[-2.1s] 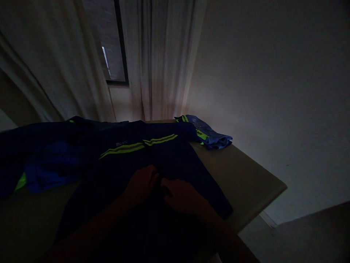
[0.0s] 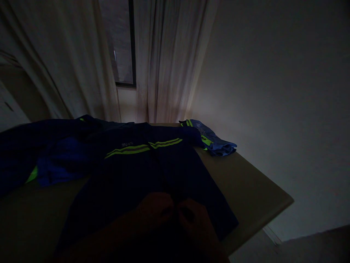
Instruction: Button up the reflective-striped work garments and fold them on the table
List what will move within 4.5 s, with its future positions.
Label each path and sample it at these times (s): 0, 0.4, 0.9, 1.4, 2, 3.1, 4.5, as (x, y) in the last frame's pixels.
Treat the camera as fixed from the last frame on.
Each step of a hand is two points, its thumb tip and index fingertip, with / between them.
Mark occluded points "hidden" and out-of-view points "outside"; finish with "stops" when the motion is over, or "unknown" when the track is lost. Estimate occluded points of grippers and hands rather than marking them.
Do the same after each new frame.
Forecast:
navy work shirt with reflective stripes: (159, 184) (159, 184) (159, 184) (159, 184) (159, 185) (160, 186) (152, 205)
left hand: (171, 214)/(170, 214) (170, 212)/(176, 210) (170, 215)/(168, 216) (171, 213)/(171, 211) (175, 205)/(174, 207) (173, 215)/(171, 212) (146, 254)/(161, 222)
right hand: (180, 211)/(175, 210) (181, 212)/(177, 209) (180, 211)/(176, 209) (180, 212)/(176, 210) (179, 212)/(177, 208) (179, 211)/(175, 213) outside/(157, 261)

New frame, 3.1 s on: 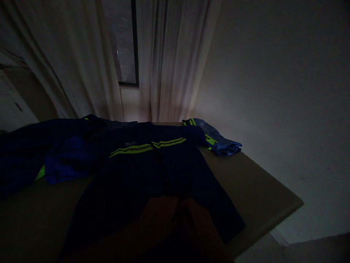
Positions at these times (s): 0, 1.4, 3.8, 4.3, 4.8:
navy work shirt with reflective stripes: (163, 186) (156, 204) (146, 197) (146, 198) (154, 195)
left hand: (176, 214)/(175, 211) (150, 253)/(165, 222) (73, 148)/(68, 154) (76, 137)/(76, 140) (114, 179)/(118, 162)
right hand: (182, 211)/(178, 212) outside/(161, 262) (135, 182)/(134, 164) (134, 182)/(133, 165) (143, 163)/(141, 155)

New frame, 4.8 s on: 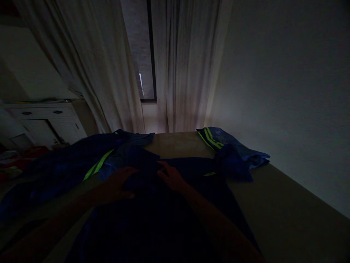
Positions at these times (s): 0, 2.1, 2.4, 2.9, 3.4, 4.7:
navy work shirt with reflective stripes: (167, 205) (171, 205) (166, 202) (168, 200) (164, 191) (157, 194)
left hand: (134, 185)/(137, 170) (124, 173)/(132, 166) (145, 173)/(148, 167) (157, 165)/(156, 160) (214, 169)/(214, 162) (227, 181)/(225, 172)
right hand: (157, 172)/(156, 164) (142, 198)/(145, 189) (148, 185)/(154, 176) (234, 161)/(240, 162) unknown

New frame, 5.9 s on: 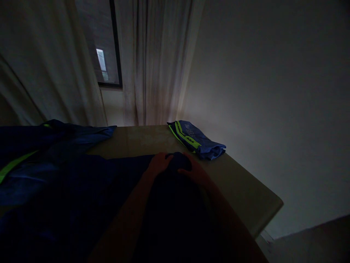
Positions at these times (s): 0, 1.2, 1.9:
left hand: (171, 155)/(169, 157) (162, 159)/(158, 160) (160, 159)/(158, 157)
right hand: (178, 172)/(183, 152) (177, 170)/(173, 170) (178, 171)/(180, 169)

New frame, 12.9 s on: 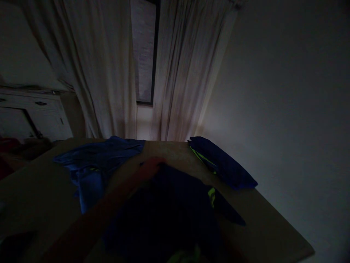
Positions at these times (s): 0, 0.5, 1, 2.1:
navy work shirt with reflective stripes: (167, 208) (167, 209) (166, 209) (181, 231)

